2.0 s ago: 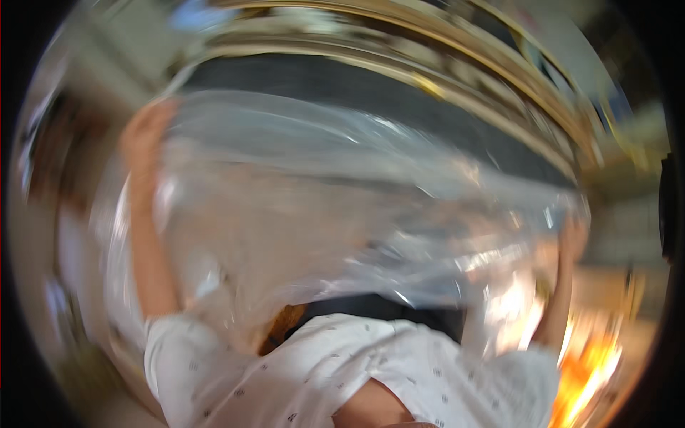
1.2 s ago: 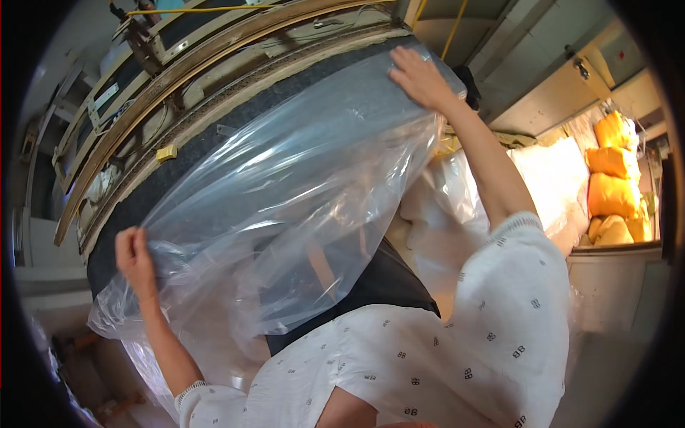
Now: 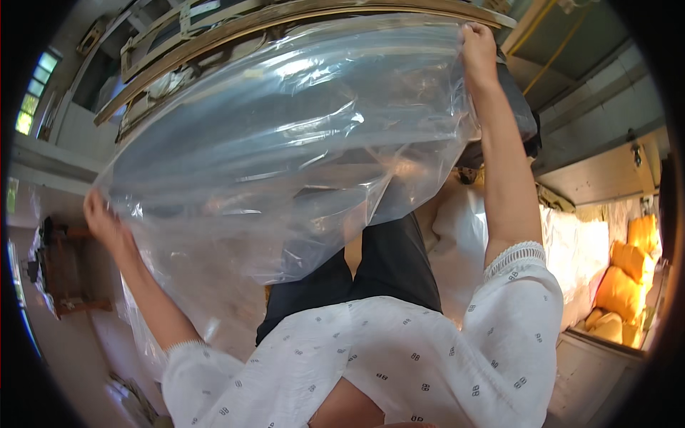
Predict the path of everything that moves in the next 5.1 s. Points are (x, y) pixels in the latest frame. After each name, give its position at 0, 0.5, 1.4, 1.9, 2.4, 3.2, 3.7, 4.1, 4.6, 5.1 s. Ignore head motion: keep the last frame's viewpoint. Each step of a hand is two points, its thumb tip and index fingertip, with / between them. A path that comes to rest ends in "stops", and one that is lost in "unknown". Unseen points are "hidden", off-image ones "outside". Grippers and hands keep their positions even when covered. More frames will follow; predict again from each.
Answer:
large clear plastic bag: (305, 150) (312, 142) (318, 140) (314, 148) (296, 159) (301, 149) (288, 162) (354, 161) (337, 145) (350, 124)
left hand: (94, 190)/(97, 186) (149, 106)/(150, 108) (146, 114)/(146, 118) (168, 154)/(154, 140) (151, 228)/(156, 213) (303, 70)/(360, 19) unknown
right hand: (467, 25)/(465, 27) (453, 39)/(456, 40) (465, 32)/(472, 43) (464, 58)/(461, 62) (474, 46)/(472, 53) (434, 174)/(436, 165) (523, 222)/(522, 218) (601, 68)/(611, 80) (493, 81)/(504, 70) (513, 189)/(509, 193)

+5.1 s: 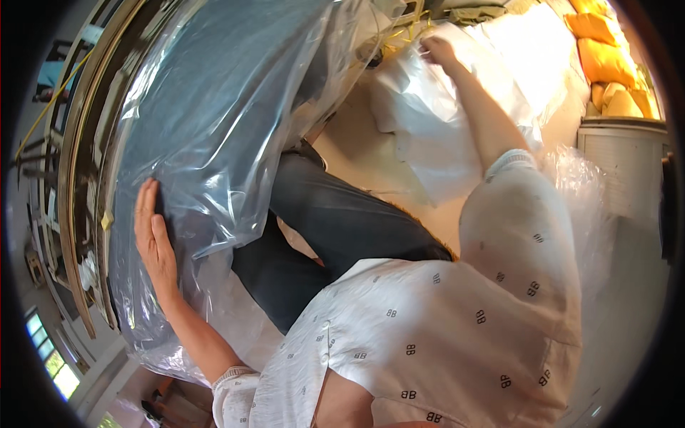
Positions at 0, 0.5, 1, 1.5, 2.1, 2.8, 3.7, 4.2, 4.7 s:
large clear plastic bag: (219, 134) (221, 110) (218, 108) (198, 150) stops
clear plastic sheet: (428, 118) (455, 101) (488, 134) (579, 207) (641, 278) (271, 320) (228, 326) (199, 352) (194, 332)
left hand: (159, 214)/(160, 187) (131, 162)/(134, 144) (133, 162)/(135, 144) (431, 136)/(429, 123) (385, 142)/(373, 142) (200, 381)/(194, 384) (110, 309)/(110, 305) (137, 348)/(138, 350) (131, 328)/(131, 331)
right hand: (421, 40)/(421, 45) (428, 96)/(441, 99) (583, 179)/(582, 182) (471, 214)/(466, 203) (633, 99)/(643, 94) (179, 352)/(154, 349) (145, 283)/(106, 275) (181, 190)/(191, 182) (165, 211)/(172, 193)

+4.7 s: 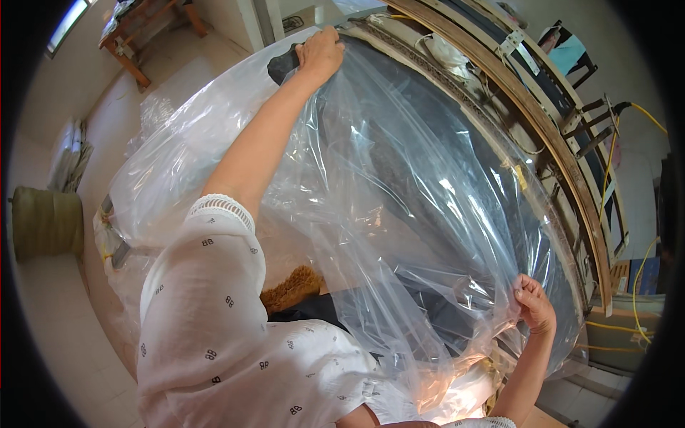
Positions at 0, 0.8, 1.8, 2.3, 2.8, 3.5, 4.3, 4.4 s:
large clear plastic bag: (460, 177) (460, 177) (445, 263) (446, 273) (470, 234) (461, 206) (461, 207) (472, 226)
clear plastic sheet: (396, 241) (410, 307) (403, 334) (407, 332) (429, 320) (423, 295) (434, 302) (428, 309)
left hand: (341, 45)/(336, 41) (346, 37)/(344, 32) (168, 33)/(168, 33) (127, 98)/(132, 93) (370, 31)/(366, 32) (392, 36)/(384, 31) (338, 16)/(342, 23) (375, 39)/(365, 44)
right hand: (519, 291)/(519, 291) (464, 403)/(467, 402) (526, 334)/(542, 315) (556, 285)/(559, 283) (589, 329)/(595, 329) (587, 310)/(586, 312) (591, 321)/(590, 318) (592, 316)/(590, 316)

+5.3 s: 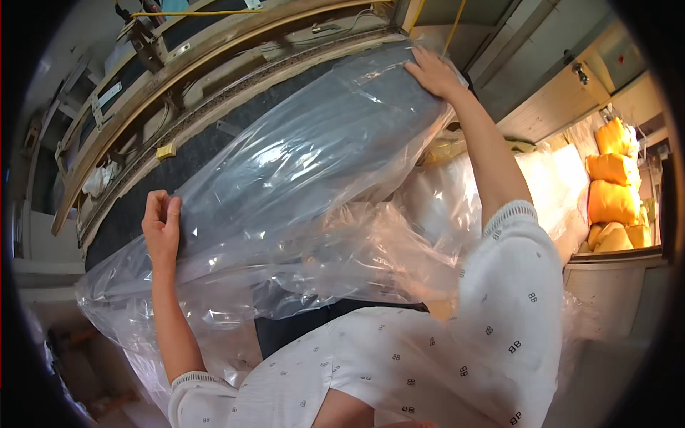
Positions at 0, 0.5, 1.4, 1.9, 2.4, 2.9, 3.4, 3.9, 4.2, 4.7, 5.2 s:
large clear plastic bag: (294, 171) (247, 221) (228, 189) (226, 181) (221, 180) (233, 186) (185, 228) (194, 243) (194, 250) (241, 258) (269, 248)
clear plastic sheet: (342, 257) (308, 283) (294, 279) (289, 268) (274, 264) (300, 282) (310, 258) (264, 282) (257, 285) (268, 312) (292, 332)
long wooden heat sealer bar: (187, 64) (187, 64) (187, 64) (187, 64) (194, 103) (166, 90) stops
left hand: (173, 205)/(167, 201) (121, 349)/(116, 349) (97, 227)/(97, 226) (99, 206)/(98, 215) (87, 222)/(92, 223) (92, 241)/(91, 237) (331, 61)/(320, 50) (143, 313)/(134, 319) (134, 320)/(133, 310) (348, 366)/(369, 355) (186, 299)/(190, 288)
right hand: (406, 70)/(415, 53) (341, 124)/(327, 96) (348, 42)/(350, 41) (348, 37)/(366, 30) (362, 25)/(375, 33) (380, 69)/(386, 69) (359, 170)/(349, 164) (297, 156)/(284, 133) (242, 292)/(236, 282) (277, 140)/(255, 99) (275, 272)/(236, 264)

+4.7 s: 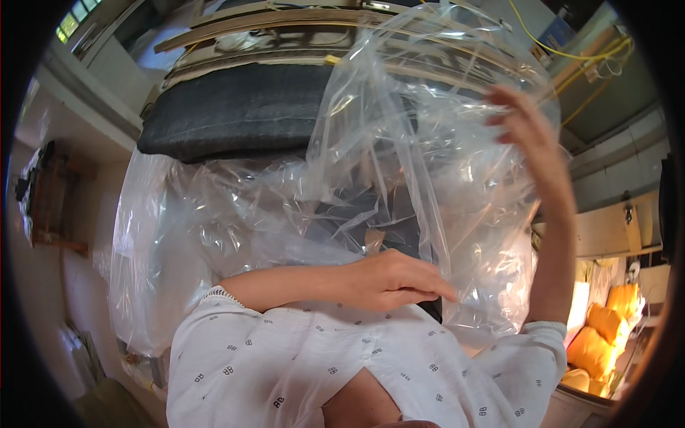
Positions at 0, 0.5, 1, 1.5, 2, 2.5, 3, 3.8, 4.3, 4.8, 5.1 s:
large clear plastic bag: (428, 160) (471, 165) (474, 175) (438, 194) (373, 190) (387, 218) (456, 174) (362, 181) (360, 167) (322, 140) (361, 166)
clear plastic sheet: (407, 214) (435, 234) (430, 233) (396, 233) (357, 210) (377, 246) (451, 198) (373, 202) (375, 187) (331, 159) (361, 193)
left hand: (427, 300)/(455, 295) (378, 149)/(381, 146) (435, 180)/(435, 141) (389, 139)/(393, 111) (124, 87)/(129, 68) (144, 97)/(141, 97) (155, 100)/(151, 101) (158, 92)/(155, 94) (171, 80)/(171, 84) (179, 78)/(182, 80) (171, 83)/(170, 84)
right hand: (506, 119)/(498, 90) (455, 184)/(442, 157) (468, 209)/(452, 161) (508, 178)/(544, 107) (480, 265)/(483, 264) (531, 334)/(532, 332) (659, 199)/(660, 189) (544, 120)/(550, 115) (265, 241)/(262, 216) (412, 168)/(418, 158) (606, 173)/(623, 184)

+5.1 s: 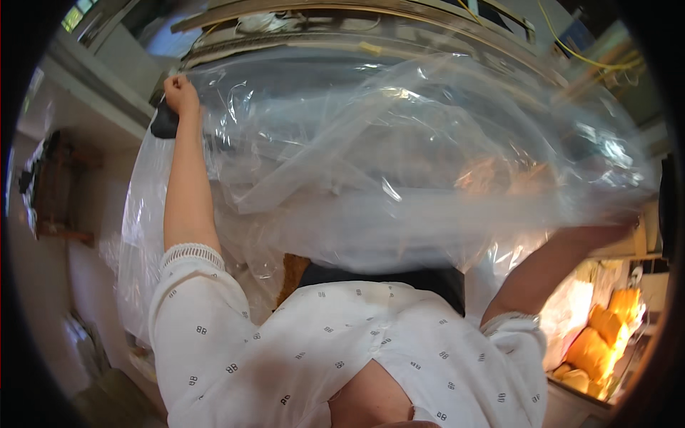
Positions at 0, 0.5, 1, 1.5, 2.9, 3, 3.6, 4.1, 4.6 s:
large clear plastic bag: (396, 160) (388, 176) (449, 196) (432, 176) (386, 154) (376, 151) (368, 135) stops
clear plastic sheet: (396, 187) (388, 205) (436, 226) (423, 209) (396, 209) (378, 207) (374, 196) stops
long wooden heat sealer bar: (391, 9) (391, 9) (391, 9) (391, 9) (391, 9) (391, 9) (391, 9) (379, 37) (407, 10)
left hand: (182, 76)/(181, 77) (174, 78)/(169, 77) (188, 78)/(184, 78) (177, 92)/(172, 92) (181, 68)/(182, 70) (206, 63)/(203, 65) (225, 45)/(221, 49) (184, 65)/(188, 63) (213, 50)/(207, 62)

